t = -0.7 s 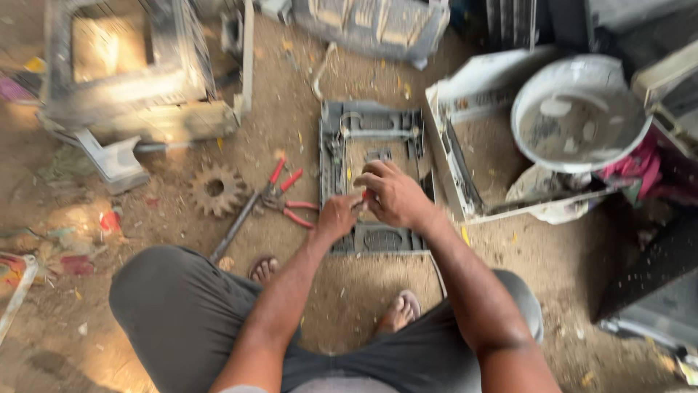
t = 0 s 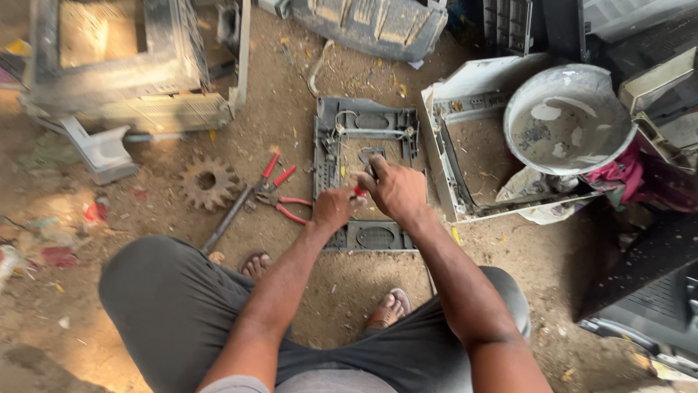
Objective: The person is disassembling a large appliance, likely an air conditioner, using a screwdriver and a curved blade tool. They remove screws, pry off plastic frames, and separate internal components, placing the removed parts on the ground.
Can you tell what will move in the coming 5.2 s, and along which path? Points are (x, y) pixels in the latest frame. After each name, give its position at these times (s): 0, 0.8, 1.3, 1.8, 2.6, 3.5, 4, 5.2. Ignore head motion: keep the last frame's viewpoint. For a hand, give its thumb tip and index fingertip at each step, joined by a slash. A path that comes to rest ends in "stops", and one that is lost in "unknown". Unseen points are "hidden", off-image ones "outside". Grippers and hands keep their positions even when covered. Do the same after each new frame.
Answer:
red-handled screwdriver: (359, 191) (363, 201) (366, 196) (366, 189) (454, 185) (451, 199) (454, 200) (460, 213)
dark grey plastic appliance frame: (369, 172) (369, 172) (369, 172) (369, 172) (377, 175) (393, 165) (393, 165) (390, 170)
left hand: (364, 205)/(355, 197) (366, 203)/(361, 197) (361, 207)/(361, 203) (363, 211)/(353, 208) (335, 226)/(335, 227) (434, 221)/(432, 220) (433, 223)/(432, 223) (480, 223)/(472, 224)
right hand: (364, 179)/(372, 166) (369, 196)/(356, 191) (372, 190)/(362, 180) (365, 192)/(360, 170) (443, 189)/(451, 169) (447, 192)/(460, 177) (451, 194)/(465, 182) (473, 195)/(466, 191)

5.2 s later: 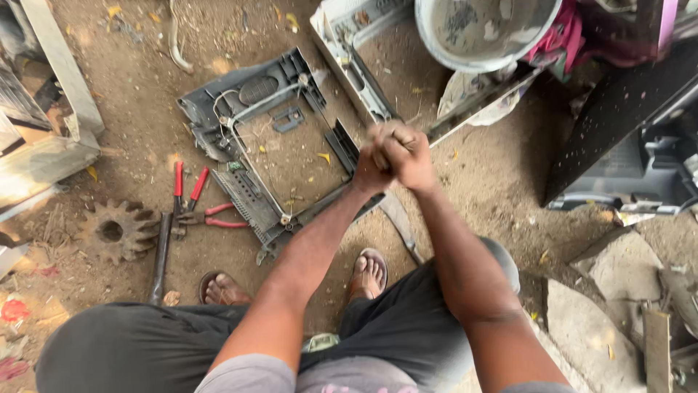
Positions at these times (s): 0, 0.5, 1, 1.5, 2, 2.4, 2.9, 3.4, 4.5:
red-handled screwdriver: (382, 156) (388, 157) (387, 155) (381, 142) (393, 142) (387, 154) (379, 153) (389, 135) (382, 165)
dark grey plastic appliance frame: (281, 153) (282, 178) (281, 186) stops
left hand: (407, 153)/(401, 156) (403, 169)/(400, 155) (402, 161)/(392, 153) (376, 138)/(386, 140) (395, 146)/(381, 141) (393, 139)/(376, 134) (397, 152)/(391, 155) (398, 147)/(391, 144) (400, 165)/(383, 142)
right hand: (382, 139)/(373, 136) (380, 152)/(369, 149) (375, 146)/(370, 141) (372, 128)/(373, 124) (378, 130)/(379, 129) (363, 134)/(388, 128) (377, 161)/(380, 157) (382, 117)/(381, 114) (369, 145)/(362, 148)

